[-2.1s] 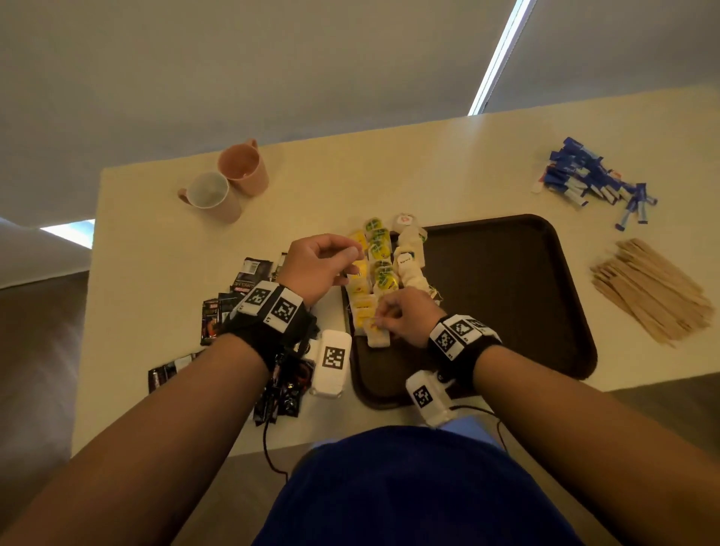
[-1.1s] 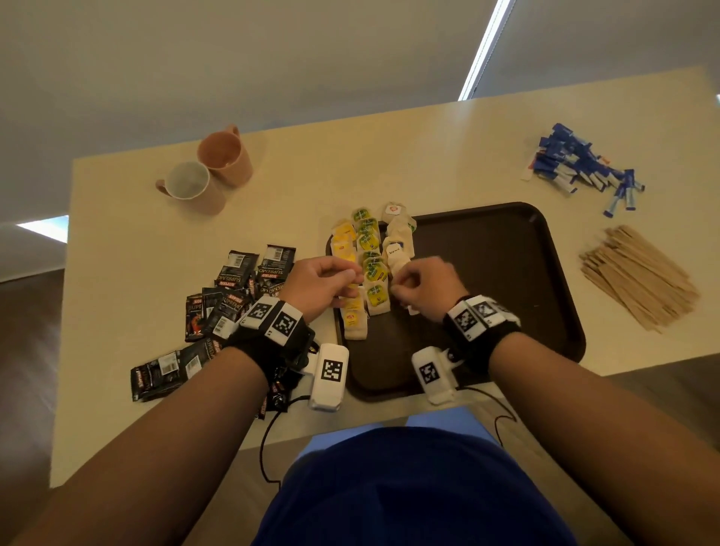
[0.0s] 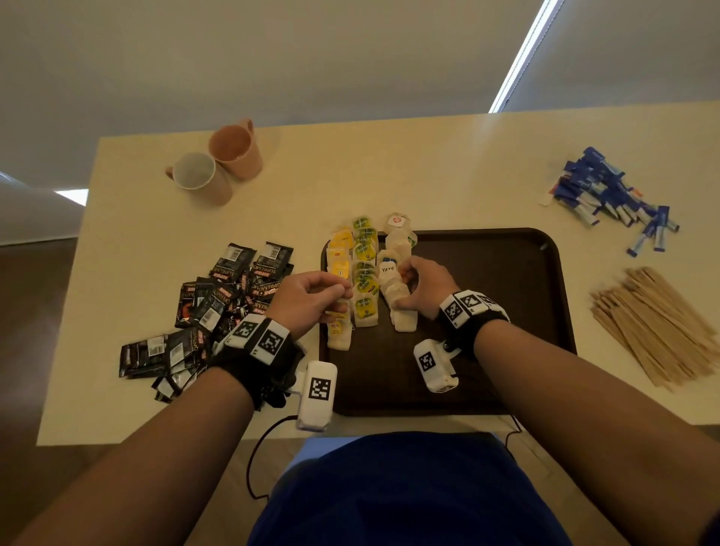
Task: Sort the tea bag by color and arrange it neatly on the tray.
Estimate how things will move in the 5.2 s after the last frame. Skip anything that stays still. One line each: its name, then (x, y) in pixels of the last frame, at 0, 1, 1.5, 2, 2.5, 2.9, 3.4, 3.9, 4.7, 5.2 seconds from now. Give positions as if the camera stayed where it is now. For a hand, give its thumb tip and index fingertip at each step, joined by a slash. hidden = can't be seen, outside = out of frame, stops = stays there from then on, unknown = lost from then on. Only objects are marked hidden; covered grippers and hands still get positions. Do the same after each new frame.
bunch of white tea bags with TATE tag: (395, 293) (367, 349) (368, 338) stops
bunch of white tea bags with blue tag: (398, 244) (398, 244) (398, 244) (398, 244) (388, 260) (390, 262) (361, 272) (325, 347) (325, 361) (329, 364)
left hand: (340, 286)/(349, 284) (330, 290)/(340, 288) (326, 294)/(334, 292) (328, 292)/(337, 289) (323, 288)/(331, 284) (322, 283)/(330, 281) (344, 290)/(345, 269) (334, 345)/(332, 339) (335, 357)/(332, 343) (331, 342)/(336, 339)
right hand: (391, 305)/(395, 275) (364, 349)/(376, 345) (368, 359)/(380, 332) (399, 300)/(397, 289) (388, 266)/(406, 247) (391, 267)/(400, 263) (368, 276)/(371, 267) (334, 343)/(341, 339) (345, 332)/(343, 329) (344, 324)/(336, 324)

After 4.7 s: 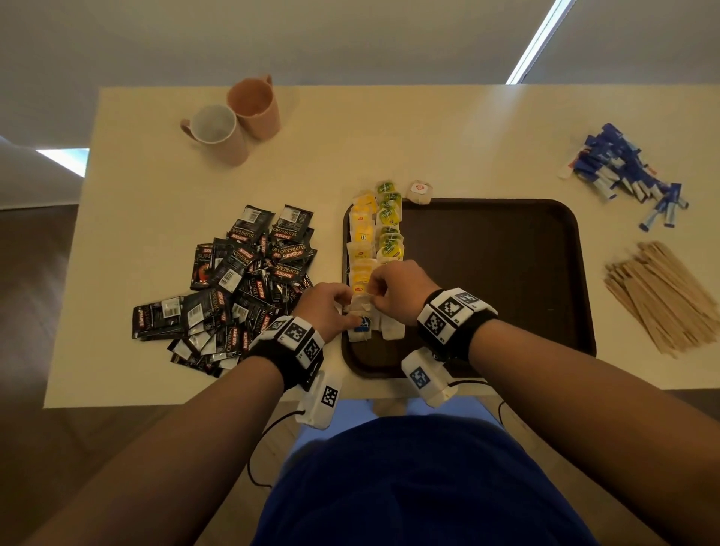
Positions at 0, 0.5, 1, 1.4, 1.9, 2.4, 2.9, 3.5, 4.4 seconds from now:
white tea bag with red tag: (420, 191) (420, 191) (420, 191) (420, 191) (420, 191) (420, 191) (420, 192) (399, 222) (383, 275)
left hand: (360, 320)/(356, 307) (356, 306)/(360, 303) (364, 306)/(368, 301) (360, 300)/(361, 283) (361, 322)/(353, 311) (362, 318)/(354, 311) (361, 271)/(352, 278) (376, 241)/(375, 230) (372, 269)/(387, 257)
right hand: (373, 294)/(370, 292) (372, 286)/(362, 287) (407, 309)/(406, 306) (400, 324)/(400, 312) (400, 327)/(402, 324) (419, 267)/(415, 267) (421, 202)/(417, 194) (403, 205)/(404, 205) (390, 257)/(388, 264)

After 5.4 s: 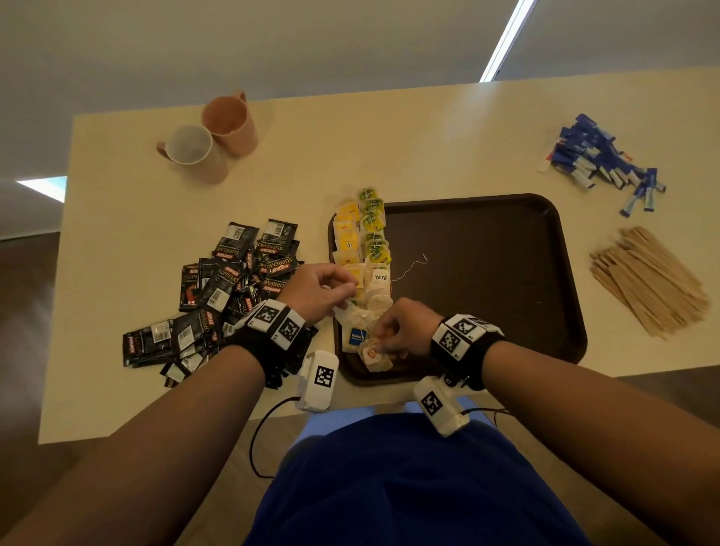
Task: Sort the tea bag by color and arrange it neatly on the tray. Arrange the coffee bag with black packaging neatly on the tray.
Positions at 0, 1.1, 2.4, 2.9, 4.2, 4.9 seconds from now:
left hand: (353, 286)/(354, 283) (346, 283)/(350, 279) (335, 264)/(329, 253) (340, 235)/(341, 237) (224, 293)/(196, 279) (248, 279)/(209, 267)
right hand: (376, 348)/(375, 342) (405, 283)/(398, 269) (398, 272)/(392, 263) (392, 244)/(393, 215) (293, 253)/(295, 266) (259, 267)/(286, 252)

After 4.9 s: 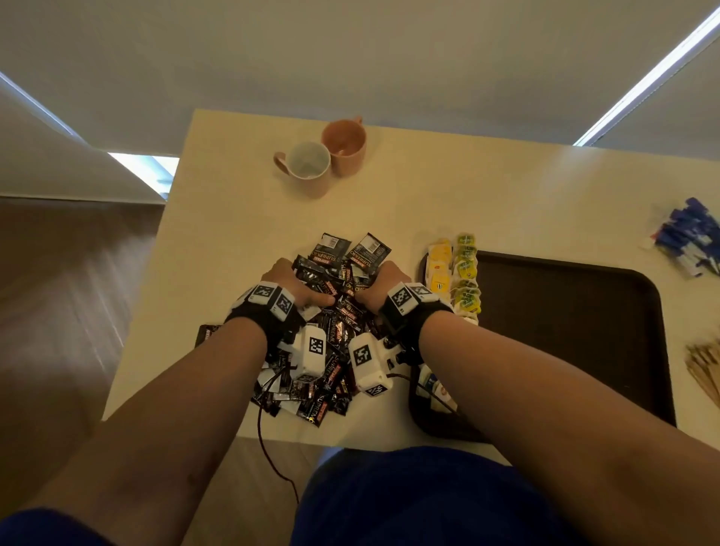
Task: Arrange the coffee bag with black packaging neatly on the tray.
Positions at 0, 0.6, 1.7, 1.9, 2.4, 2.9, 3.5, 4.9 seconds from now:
bunch of black coffee sachets: (335, 274) (337, 257) (455, 270) (499, 268) (577, 262) (542, 248) (522, 250) (510, 247)
left hand: (337, 300)/(295, 278) (333, 275)/(315, 260) (476, 287)/(456, 264) (525, 277)/(500, 255) (587, 235)/(567, 233) (522, 220)/(520, 221) (512, 255)/(508, 235) (514, 256)/(514, 225)
right hand: (350, 291)/(376, 280) (362, 288)/(377, 289) (477, 242)/(458, 261) (530, 243)/(511, 260) (600, 240)/(596, 233) (538, 288)/(551, 234) (520, 281)/(528, 239) (546, 243)/(541, 216)

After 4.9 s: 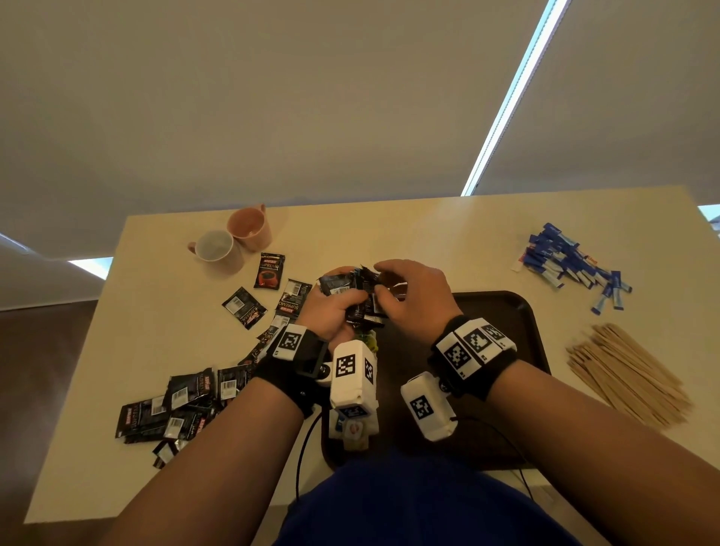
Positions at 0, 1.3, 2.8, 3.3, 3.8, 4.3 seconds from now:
bunch of black coffee sachets: (354, 293) (340, 307) (343, 300) (345, 299) (340, 303) (335, 312)
black coffee sachet: hidden (389, 296) (382, 280) stops
black coffee sachet: hidden hidden hidden hidden (362, 286) (390, 294)
left hand: (364, 299)/(361, 274) (342, 309)/(334, 291) (353, 305)/(346, 281) (362, 309)/(352, 274) (354, 310)/(344, 277) (336, 318)/(328, 291)
right hand: (377, 285)/(374, 265) (394, 298)/(399, 298) (355, 301)/(364, 285) (359, 314)/(357, 296) (370, 305)/(376, 308) (407, 299)/(406, 292)

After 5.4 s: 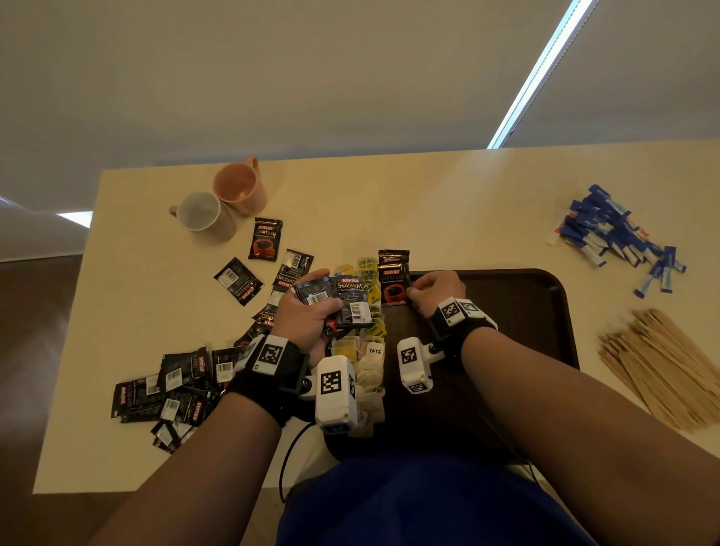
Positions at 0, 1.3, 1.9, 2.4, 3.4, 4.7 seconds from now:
bunch of black coffee sachets: (339, 299) (352, 301) (347, 306) (342, 306) (339, 308) (352, 305)
black coffee sachet: hidden hidden (395, 296) (414, 293) (395, 303) hidden
left hand: (341, 307)/(333, 272) (363, 298)/(356, 281) (357, 303)/(350, 287) (349, 303)/(338, 288) (346, 303)/(337, 288) (369, 300)/(349, 276)
right hand: (408, 289)/(410, 289) (360, 314)/(375, 280) (416, 299)/(409, 289) (424, 299)/(423, 291) (407, 295)/(407, 298) (368, 292)/(375, 283)

